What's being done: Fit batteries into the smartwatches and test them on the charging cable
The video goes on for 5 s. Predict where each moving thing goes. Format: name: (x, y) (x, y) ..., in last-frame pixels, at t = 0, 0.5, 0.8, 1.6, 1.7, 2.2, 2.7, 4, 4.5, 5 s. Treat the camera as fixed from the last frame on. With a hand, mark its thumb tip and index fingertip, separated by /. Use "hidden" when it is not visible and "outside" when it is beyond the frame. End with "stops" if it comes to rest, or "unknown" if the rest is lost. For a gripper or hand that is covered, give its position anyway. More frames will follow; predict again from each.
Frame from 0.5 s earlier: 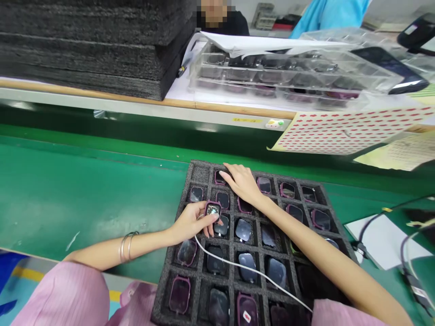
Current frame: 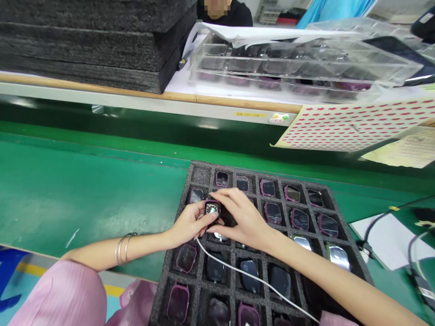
black charging puck with white cable: (211, 216) (210, 216) (207, 211) (217, 204) (216, 203) (212, 211) (213, 218) (215, 220) (215, 209) (228, 210)
purple smartwatch: (212, 209) (212, 212) (216, 205) (203, 177) stops
purple smartwatch: (222, 178) (222, 178) (222, 178) (223, 179) (223, 179) (217, 207) (217, 213) (217, 214) (227, 176) (223, 182)
left hand: (218, 213)/(217, 213) (218, 214)/(220, 210) (220, 218)/(219, 206) (227, 218)/(225, 208) (227, 220)/(225, 208) (227, 219)/(225, 208) (224, 219)/(221, 216) (224, 218)/(221, 214) (227, 228)/(222, 214) (243, 226)/(235, 217)
right hand: (211, 225)/(210, 194) (212, 219)/(208, 200) (214, 209)/(211, 190) (222, 185)/(221, 175) (222, 185)/(223, 175) (218, 218)/(214, 200) (216, 223)/(214, 204) (218, 223)/(215, 204) (223, 187)/(225, 173) (244, 190)/(243, 180)

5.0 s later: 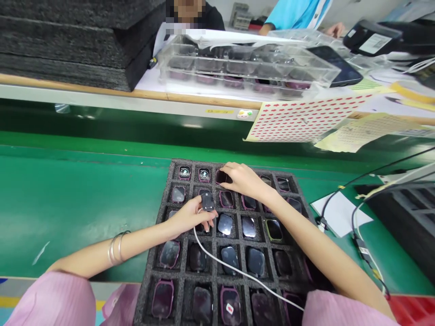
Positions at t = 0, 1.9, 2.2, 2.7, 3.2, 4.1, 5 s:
black charging puck with white cable: (207, 201) hidden (191, 215) (192, 216) (190, 216) (191, 219) (205, 209)
purple smartwatch: (224, 177) (213, 214) (217, 219) (215, 230) (215, 219) (215, 240) (225, 204)
right hand: (223, 182)/(222, 173) (211, 222)/(214, 203) (227, 227)/(214, 211) (226, 249)/(210, 220) (221, 238)/(214, 211) (222, 260)/(207, 228) (231, 207)/(221, 201)

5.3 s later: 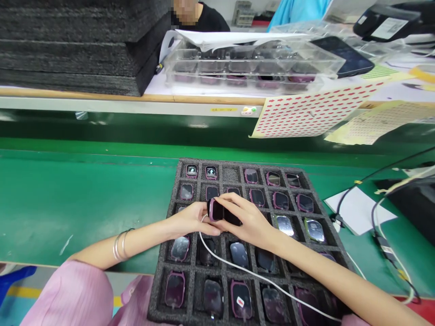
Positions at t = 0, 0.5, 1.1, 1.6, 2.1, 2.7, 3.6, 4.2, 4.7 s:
black charging puck with white cable: (209, 211) (210, 214) (211, 217) (212, 217) (213, 217) (222, 218) (221, 204) (212, 213) (209, 211)
purple smartwatch: (216, 210) (213, 209) (213, 213) (214, 213) (214, 214) (231, 176) stops
purple smartwatch: (251, 176) (251, 176) (251, 176) (251, 176) (251, 176) (250, 182) (233, 203) (233, 218) (231, 229)
left hand: (224, 233)/(223, 219) (224, 214)/(221, 215) (220, 216)/(216, 220) (221, 217)/(217, 219) (222, 219)/(219, 216) (237, 231)/(228, 218) (234, 225)/(232, 205) (230, 218)/(228, 213) (231, 235)/(219, 215)
right hand: (220, 219)/(212, 201) (217, 216)/(209, 201) (217, 219)/(210, 201) (217, 220)/(209, 200) (217, 221)/(210, 201) (250, 189)/(246, 178) (237, 203)/(232, 193) (237, 213)/(228, 210) (237, 245)/(223, 218)

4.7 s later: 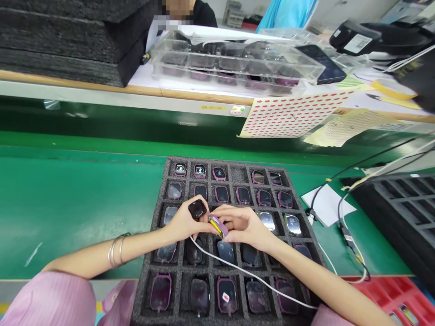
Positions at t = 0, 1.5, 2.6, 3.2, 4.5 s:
black charging puck with white cable: (197, 209) (201, 207) (204, 216) (208, 218) (219, 201)
purple smartwatch: (218, 225) (219, 216) (210, 213) (210, 212) (228, 172)
black foam compartment tray: (229, 235) (229, 235) (229, 235) (231, 234) (214, 233)
left hand: (218, 232)/(206, 212) (221, 218)/(214, 218) (221, 220)/(222, 217) (219, 216)/(217, 221) (230, 206)/(227, 214)
right hand: (224, 241)/(211, 215) (228, 215)/(215, 207) (211, 222)/(204, 204) (300, 223)/(302, 206) (227, 179)/(226, 164)

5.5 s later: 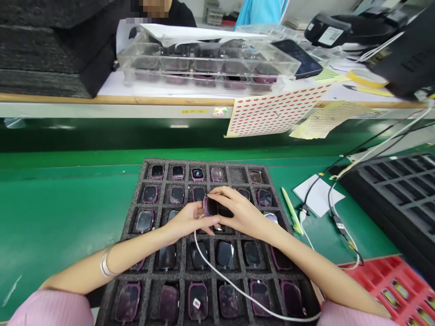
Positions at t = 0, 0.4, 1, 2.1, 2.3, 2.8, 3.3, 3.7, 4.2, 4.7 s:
black charging puck with white cable: (205, 211) (207, 215) (211, 228) (214, 218) (213, 218) (208, 223) (210, 229) (210, 229) (214, 223) (217, 224)
purple smartwatch: (211, 206) (209, 210) (212, 221) (236, 176) stops
purple smartwatch: (256, 177) (256, 177) (256, 177) (257, 177) (258, 179) (211, 219) (212, 224) (212, 224) (259, 177) (257, 176)
purple smartwatch: (264, 197) (264, 197) (264, 197) (264, 197) (264, 197) (264, 197) (264, 197) (264, 197) (264, 197) (279, 203)
left hand: (220, 221)/(220, 212) (219, 215)/(217, 216) (226, 227)/(220, 228) (226, 234)/(223, 225) (224, 239)/(223, 222) (222, 227)/(221, 221) (222, 230)/(217, 228) (223, 231)/(219, 228) (223, 239)/(221, 230) (228, 243)/(227, 230)
right hand: (212, 216)/(206, 200) (211, 219)/(204, 204) (215, 232)/(207, 214) (254, 181)/(253, 173) (248, 187)/(251, 178) (213, 228)/(206, 210) (211, 236)/(207, 213) (212, 237)/(207, 214) (256, 180)/(255, 169) (264, 205)/(264, 197)

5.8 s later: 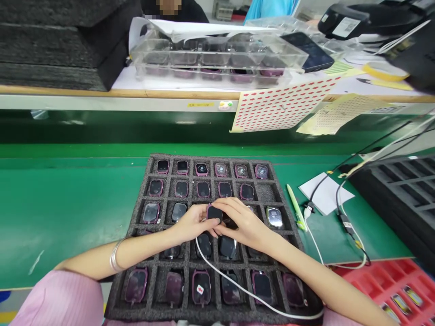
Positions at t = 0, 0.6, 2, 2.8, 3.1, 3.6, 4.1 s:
purple smartwatch: (215, 214) (215, 214) (218, 220) (272, 192) stops
purple smartwatch: (247, 191) (247, 191) (247, 191) (247, 191) (247, 191) (218, 214) (215, 215)
left hand: (225, 221)/(222, 217) (226, 220)/(222, 217) (225, 224)/(220, 221) (226, 231)/(224, 221) (228, 233)/(225, 220) (227, 234)/(227, 219) (226, 224)/(224, 218)
right hand: (217, 223)/(211, 206) (216, 224)/(210, 204) (217, 228)/(213, 209) (268, 199)/(266, 184) (245, 198)/(246, 187) (219, 223)/(214, 206) (212, 225)/(211, 205)

